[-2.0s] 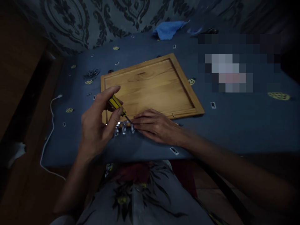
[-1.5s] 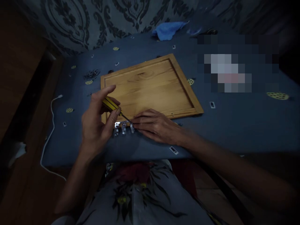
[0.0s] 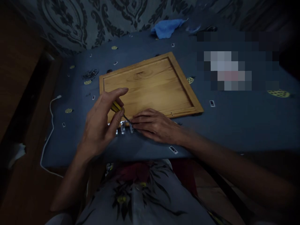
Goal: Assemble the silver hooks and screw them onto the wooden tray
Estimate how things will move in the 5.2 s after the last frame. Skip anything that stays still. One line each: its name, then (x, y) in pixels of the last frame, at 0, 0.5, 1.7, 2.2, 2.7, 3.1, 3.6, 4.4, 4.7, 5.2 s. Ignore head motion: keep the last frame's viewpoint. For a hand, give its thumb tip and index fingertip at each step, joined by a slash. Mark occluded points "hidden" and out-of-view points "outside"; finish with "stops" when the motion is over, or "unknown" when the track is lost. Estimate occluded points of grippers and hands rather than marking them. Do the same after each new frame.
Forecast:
yellow and black screwdriver: (120, 112) (121, 111) (116, 111) (119, 109) (121, 110) (120, 109) (120, 111) (113, 109) (116, 111) (120, 110)
left hand: (127, 112)/(128, 90) (123, 111)/(132, 92) (123, 110)/(119, 97) (132, 112)/(118, 82) (125, 112)/(125, 91) (125, 113)/(125, 91) (129, 117)/(126, 93) (123, 112)/(112, 87) (123, 114)/(117, 91) (131, 115)/(121, 88)

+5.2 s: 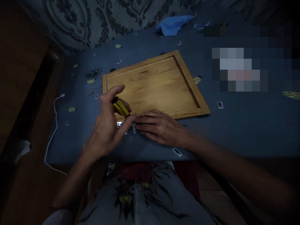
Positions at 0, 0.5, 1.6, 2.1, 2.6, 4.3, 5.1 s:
yellow and black screwdriver: (124, 111) (129, 111) (124, 110) (117, 110) (121, 110) (127, 109) (125, 113)
left hand: (134, 116)/(125, 88) (134, 116)/(139, 90) (140, 134)/(131, 119) (140, 134)/(132, 122) stops
right hand: (140, 131)/(133, 128) (141, 129)/(133, 127) (116, 104)/(120, 105) (110, 109)/(113, 102) (123, 109)/(117, 97) (125, 110)/(129, 108) (124, 117)/(123, 108)

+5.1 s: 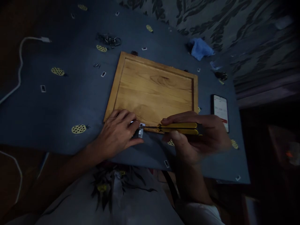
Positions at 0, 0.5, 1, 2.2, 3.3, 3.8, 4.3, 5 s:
yellow and black screwdriver: (172, 128) (172, 129) (170, 126) (170, 124) (176, 127) (179, 125) (174, 128) (172, 119)
right hand: (164, 129)/(175, 122) (164, 130)/(174, 121) (164, 129)/(165, 118) (163, 125)/(172, 115) (169, 128)/(170, 118) (169, 126)/(174, 118) (164, 128)/(170, 122) (163, 127)/(164, 121)

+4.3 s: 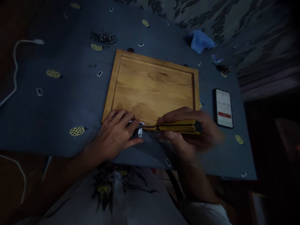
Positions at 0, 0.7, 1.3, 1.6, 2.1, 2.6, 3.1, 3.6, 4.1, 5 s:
yellow and black screwdriver: (172, 127) (170, 118) (175, 126) (177, 124) (185, 127) (191, 130) (183, 128) (181, 126) (180, 129) (169, 121)
left hand: (143, 137)/(137, 124) (144, 137)/(139, 121) (143, 137)/(138, 121) (144, 137)/(138, 123) (142, 136)/(138, 122) (143, 137)/(139, 123) (144, 137)/(139, 123) (144, 138)/(139, 123) (144, 139)/(139, 123) (180, 132)/(171, 112)
right hand: (162, 127)/(167, 120) (159, 127)/(161, 120) (165, 132)/(176, 127) (171, 132)/(173, 133) (175, 126)/(183, 126) (192, 135)/(183, 127) (177, 127)/(181, 127) (172, 125)/(183, 129) (180, 137)/(174, 132) (155, 125)/(172, 106)

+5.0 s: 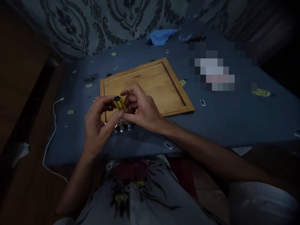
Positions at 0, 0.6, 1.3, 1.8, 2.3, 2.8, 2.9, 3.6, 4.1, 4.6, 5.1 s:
left hand: (124, 110)/(120, 101) (125, 107)/(120, 101) (121, 107)/(117, 96) (122, 108)/(121, 93) (124, 112)/(123, 101) (127, 111)/(126, 95) (126, 111)/(126, 92) (120, 105)/(115, 87) (122, 108)/(117, 91) (123, 110)/(122, 97) (125, 112)/(124, 97)
right hand: (116, 113)/(120, 98) (134, 124)/(131, 123) (137, 128)/(129, 124) stops

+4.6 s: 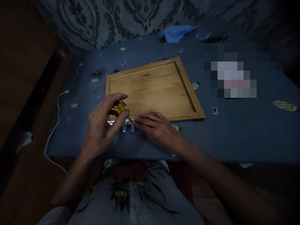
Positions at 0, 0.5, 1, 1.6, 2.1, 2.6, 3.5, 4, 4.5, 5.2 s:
yellow and black screwdriver: (124, 111) (124, 111) (126, 110) (121, 109) (122, 109) (127, 110) (129, 109) (124, 109) (124, 110) (126, 111)
left hand: (129, 111)/(129, 97) (131, 113)/(131, 97) (130, 112)/(132, 94) (124, 108)/(122, 91) (126, 110)/(124, 93) (135, 114)/(134, 95) (135, 111)/(138, 88) (130, 107)/(129, 89) (130, 109)/(129, 91) (135, 113)/(133, 94)

